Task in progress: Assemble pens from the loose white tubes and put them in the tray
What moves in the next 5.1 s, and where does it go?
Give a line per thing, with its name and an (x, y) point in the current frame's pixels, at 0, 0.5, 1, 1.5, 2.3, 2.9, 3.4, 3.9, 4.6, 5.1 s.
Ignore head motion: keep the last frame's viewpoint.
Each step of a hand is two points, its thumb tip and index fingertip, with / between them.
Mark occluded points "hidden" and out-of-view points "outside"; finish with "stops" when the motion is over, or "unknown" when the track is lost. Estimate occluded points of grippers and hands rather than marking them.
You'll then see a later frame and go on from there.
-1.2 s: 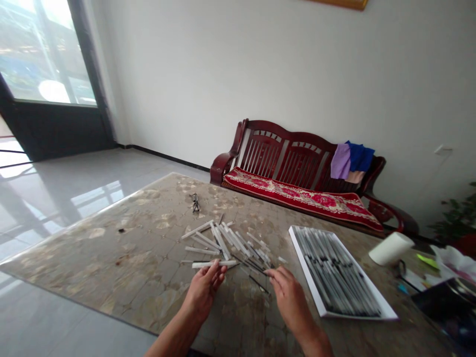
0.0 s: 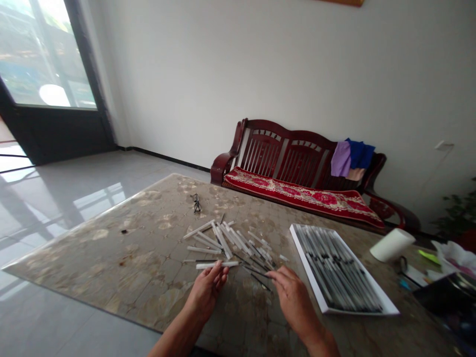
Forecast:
white translucent pen tube: (217, 265) (230, 273) (225, 268) (226, 266) (227, 271) (231, 274) (233, 274) (236, 273) (236, 275) (257, 281)
left hand: (221, 265)/(219, 266) (237, 271)/(233, 273) (228, 267)/(228, 268) (230, 266)/(230, 267) (237, 269)/(232, 271) (241, 272)/(239, 275) (244, 272)/(240, 275) (247, 272)/(243, 277) (250, 280)/(244, 282) (265, 290)/(260, 289)
right hand: (275, 279)/(263, 275) (261, 283)/(254, 275) (277, 265)/(273, 264) (261, 268)/(258, 265) (254, 273)/(251, 274) (260, 272)/(254, 284) (257, 276)/(257, 286) (264, 274)/(260, 293) (259, 280)/(256, 305) (283, 298)/(279, 303)

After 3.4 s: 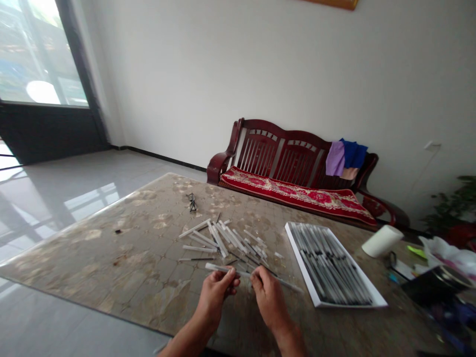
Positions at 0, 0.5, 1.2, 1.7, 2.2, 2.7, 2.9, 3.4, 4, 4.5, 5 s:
white translucent pen tube: (228, 272) (231, 271) (232, 273) (252, 278) (331, 259) hidden hidden hidden hidden hidden hidden
left hand: (239, 269)/(236, 273) (242, 269)/(238, 274) (245, 276)/(239, 279) (260, 286)/(254, 286) (232, 275)/(232, 275) (232, 274)/(232, 276) (232, 277)/(234, 279) (233, 281)/(235, 288) (229, 274)/(233, 271) (200, 259)/(202, 262) (205, 259)/(204, 261)
right hand: (252, 272)/(251, 283) (259, 271)/(255, 289) (253, 277)/(251, 302) (277, 294)/(273, 299) (333, 253)/(332, 258) (325, 253)/(323, 254) (309, 254)/(306, 253) (255, 259)/(252, 260) (246, 260)/(241, 259) (228, 264)/(222, 268) (242, 263)/(235, 263)

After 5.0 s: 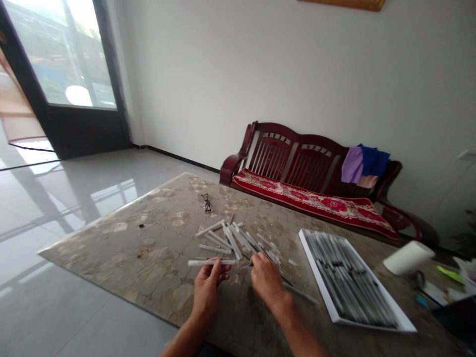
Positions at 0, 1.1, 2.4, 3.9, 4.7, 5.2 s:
white translucent pen tube: (212, 262) (220, 269) (221, 271) (221, 272) (220, 272) (216, 272)
left hand: (222, 260)/(220, 261) (227, 268)/(224, 268) (230, 272)/(228, 272) (231, 274)/(228, 273) (230, 273)/(227, 272) (222, 272)/(221, 272)
right hand: (257, 267)/(249, 266) (250, 276)/(248, 269) (274, 269)/(267, 258) (293, 279)/(288, 277) (289, 268)/(283, 261) (306, 298)/(298, 290)

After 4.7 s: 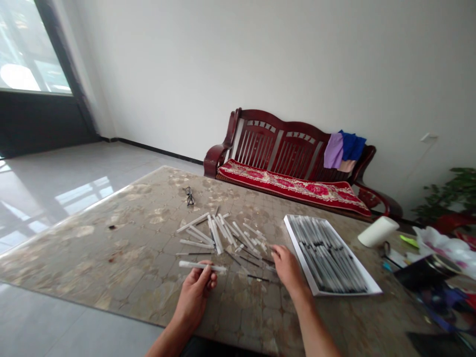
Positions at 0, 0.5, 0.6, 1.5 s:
white translucent pen tube: (203, 266) (198, 266) (199, 266) (225, 262)
left hand: (213, 266)/(211, 264) (204, 266)/(204, 266) (204, 265)/(205, 268) (233, 280)/(233, 269)
right hand: (274, 253)/(268, 247) (290, 278)/(283, 272) (287, 275)/(281, 268) (255, 291)/(250, 287)

